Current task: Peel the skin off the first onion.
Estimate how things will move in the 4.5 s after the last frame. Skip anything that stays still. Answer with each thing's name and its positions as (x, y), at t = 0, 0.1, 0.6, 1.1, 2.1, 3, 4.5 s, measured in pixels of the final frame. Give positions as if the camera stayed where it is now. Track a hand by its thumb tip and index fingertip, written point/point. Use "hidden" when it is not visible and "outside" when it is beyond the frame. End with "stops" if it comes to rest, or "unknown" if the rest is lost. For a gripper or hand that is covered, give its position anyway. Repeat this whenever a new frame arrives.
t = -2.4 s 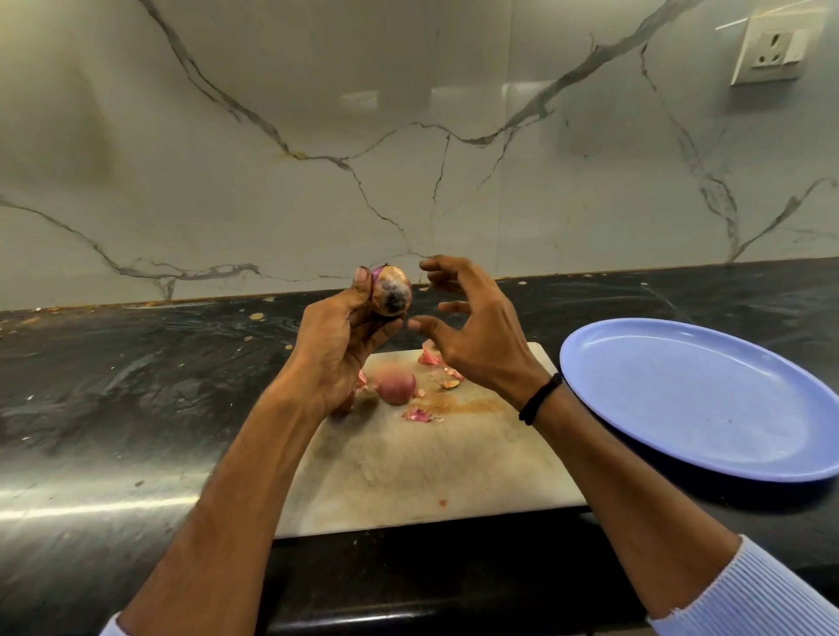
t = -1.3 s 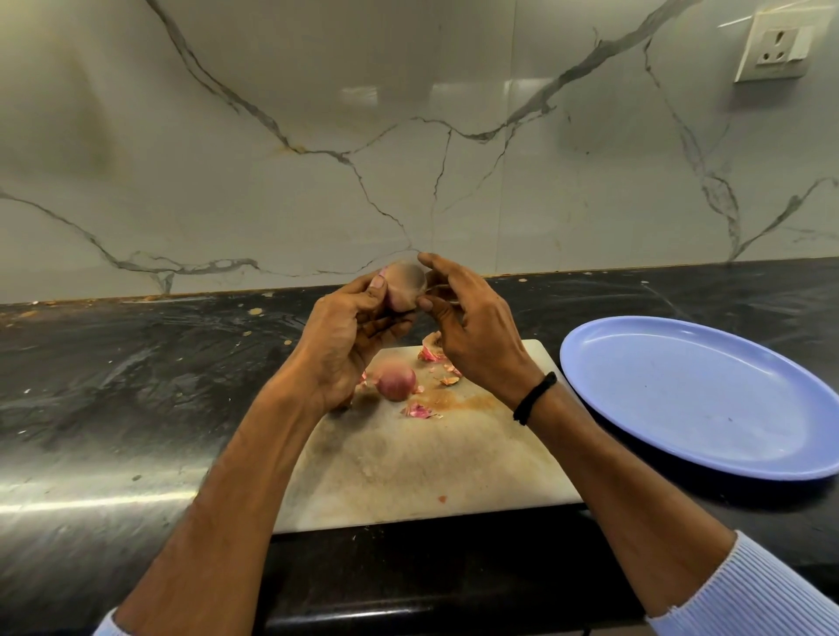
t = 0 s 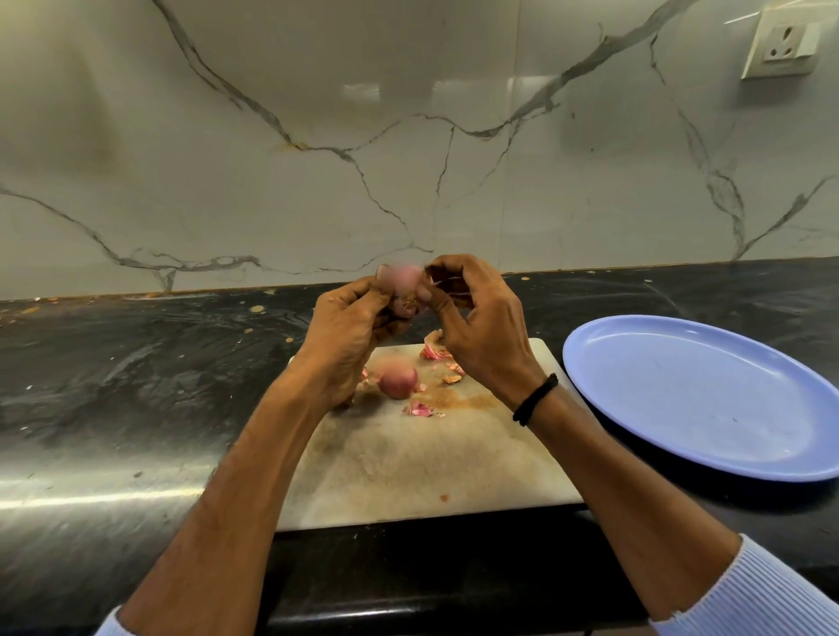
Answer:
left hand: (390, 271)/(411, 281) (393, 275)/(414, 278) (414, 293)/(413, 276) (415, 294)/(408, 268) (426, 309)/(409, 271) (386, 265)/(407, 282) (376, 265)/(400, 283)
right hand: (427, 287)/(433, 267) (426, 288)/(433, 265) (435, 288)/(437, 273) (451, 287)/(447, 278) (436, 295)/(433, 289) (423, 291)/(427, 279) (442, 286)/(442, 267)

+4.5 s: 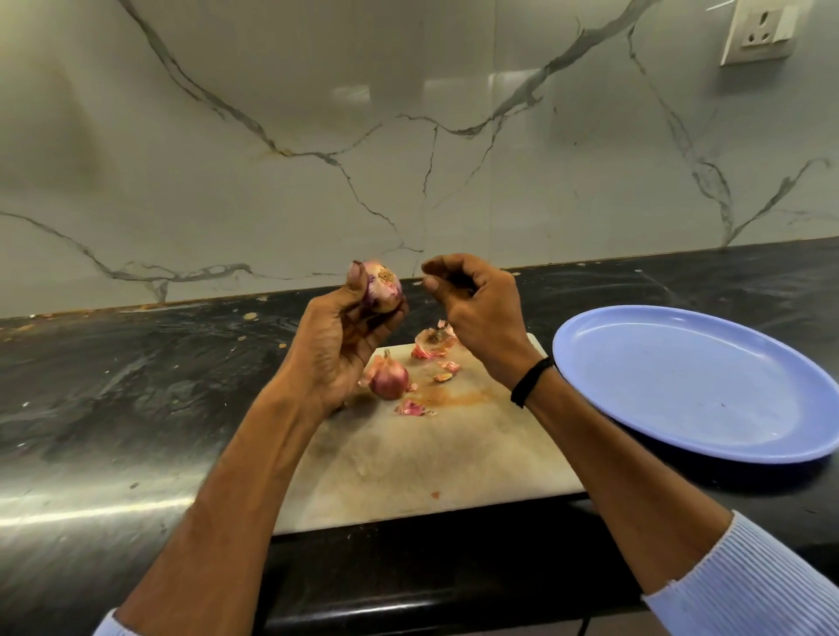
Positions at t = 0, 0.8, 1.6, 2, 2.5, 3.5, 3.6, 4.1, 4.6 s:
small red onion: (380, 288) (410, 290) (414, 305) (415, 307) (421, 296) (416, 295) (420, 293) (413, 299) (412, 289)
left hand: (360, 267)/(385, 284) (381, 275)/(383, 275) (407, 310)/(392, 292) (414, 310)/(395, 282) (407, 297)/(395, 278) (390, 293)/(383, 272) (401, 295)/(391, 273) (399, 301)/(389, 290) (362, 295)/(363, 293)
right hand: (428, 285)/(427, 266) (399, 323)/(415, 267) (403, 335)/(419, 285) (402, 338)/(418, 286) (409, 322)/(426, 272) (409, 323)/(423, 270) (410, 321)/(425, 268) (407, 326)/(420, 277) (402, 316)/(422, 266)

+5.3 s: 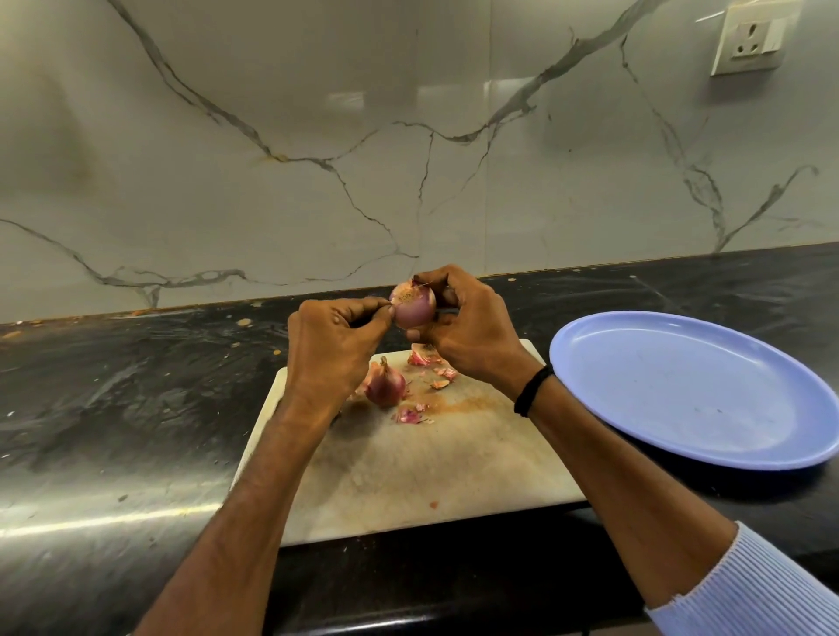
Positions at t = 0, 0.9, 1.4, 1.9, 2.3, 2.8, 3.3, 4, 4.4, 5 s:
small red onion: (413, 306) (410, 289) (412, 298) (411, 311) (405, 323) (410, 300) (415, 299) (409, 306) (406, 311) (414, 301)
left hand: (393, 307)/(382, 291) (349, 312)/(351, 319) (381, 291)/(376, 273) (386, 321)/(379, 302) (391, 333)/(369, 323) (386, 302)/(380, 277) (388, 306)/(385, 283) (397, 317)/(387, 299) (397, 317)/(390, 312) (391, 298)/(383, 278)
right hand: (402, 331)/(418, 280) (408, 325)/(423, 272) (405, 328)/(421, 275) (402, 340)/(413, 289) (397, 354)/(404, 301) (416, 332)/(409, 274) (411, 319)/(416, 278) (412, 323)/(413, 282) (411, 329)/(406, 286) (425, 311)/(411, 281)

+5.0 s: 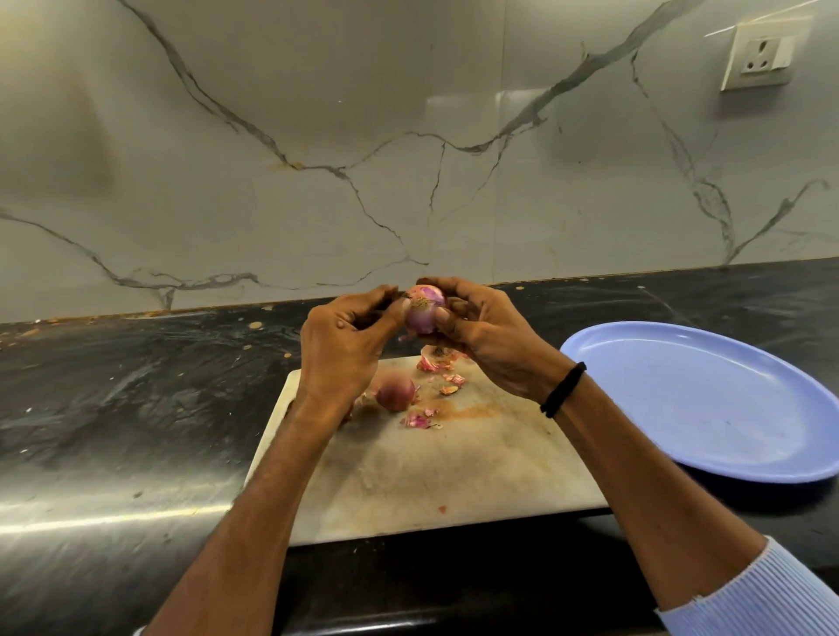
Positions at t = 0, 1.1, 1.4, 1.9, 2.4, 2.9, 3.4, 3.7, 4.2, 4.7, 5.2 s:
small red onion: (425, 308) (429, 303) (422, 310) (423, 313) (423, 325) (417, 317) (418, 319) (415, 325) (418, 314) (413, 322) (418, 308)
left hand: (403, 304)/(395, 285) (411, 307)/(401, 281) (398, 312)/(390, 294) (404, 315)/(401, 291) (409, 335)/(399, 318) (372, 298)/(380, 302) (414, 320)/(406, 307) (408, 321)/(400, 315) (396, 314)/(394, 304) (400, 318)/(399, 307) (393, 301)/(394, 295)
right hand: (436, 317)/(422, 288) (441, 307)/(431, 286) (434, 314)/(426, 292) (433, 323)/(423, 289) (429, 334)/(419, 299) (427, 333)/(417, 292) (420, 344)/(414, 294) (416, 351)/(412, 301) (416, 340)/(419, 294) (408, 347)/(415, 302) (410, 334)/(423, 293)

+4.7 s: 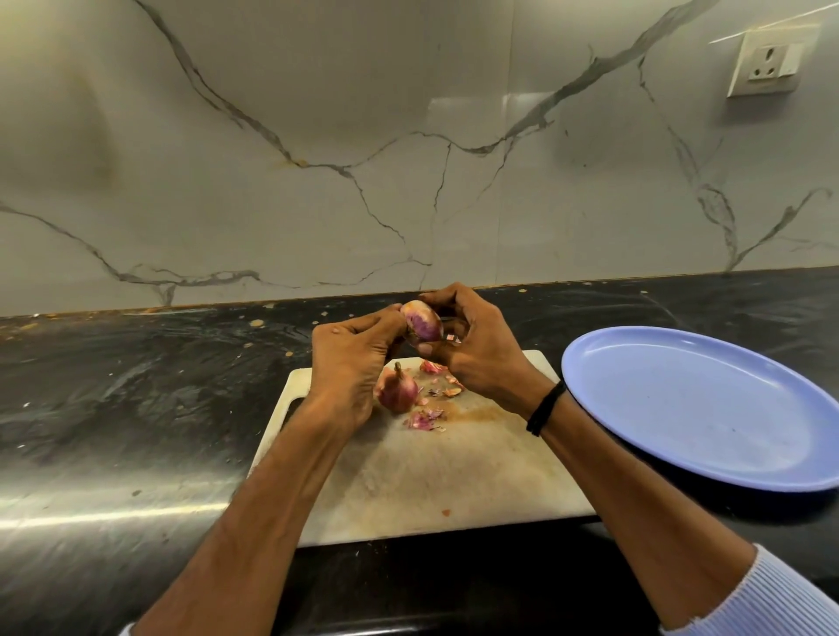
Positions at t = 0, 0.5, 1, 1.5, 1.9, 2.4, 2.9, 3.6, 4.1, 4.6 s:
small red onion: (419, 323) (425, 309) (421, 317) (427, 318) (430, 323) (417, 326) (427, 305) (420, 315) stops
left hand: (407, 319)/(406, 308) (401, 301)/(401, 296) (400, 308)/(392, 298) (406, 312)/(398, 298) (414, 316)/(403, 306) (409, 311)/(400, 302) (370, 314)/(371, 342) (404, 307)/(409, 287) (389, 300)/(403, 291) (394, 301)/(409, 295)
right hand: (414, 348)/(422, 303) (416, 335)/(430, 294) (410, 346)/(427, 300) (413, 347)/(430, 299) (418, 350)/(432, 306) (405, 355)/(422, 305) (415, 335)/(433, 284) (399, 346)/(427, 283) (398, 341)/(425, 307) (399, 345)/(422, 296)

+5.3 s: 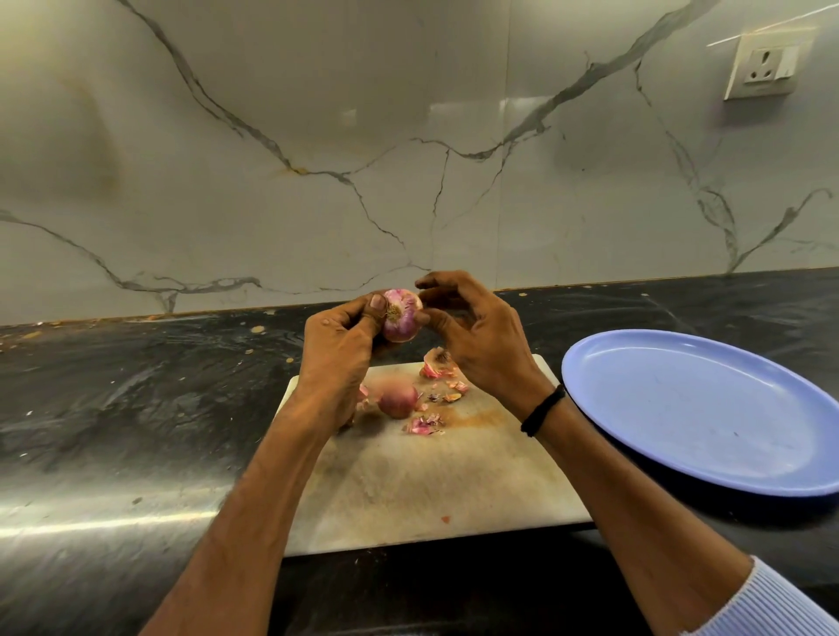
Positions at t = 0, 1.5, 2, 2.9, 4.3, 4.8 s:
small red onion: (401, 315) (393, 310) (405, 316) (405, 333) (421, 315) (423, 304)
right hand: (416, 315)/(423, 280) (421, 320)/(433, 276) (412, 337)/(415, 286) (396, 358)/(406, 302) (412, 330)/(421, 294) (446, 298)/(428, 294)

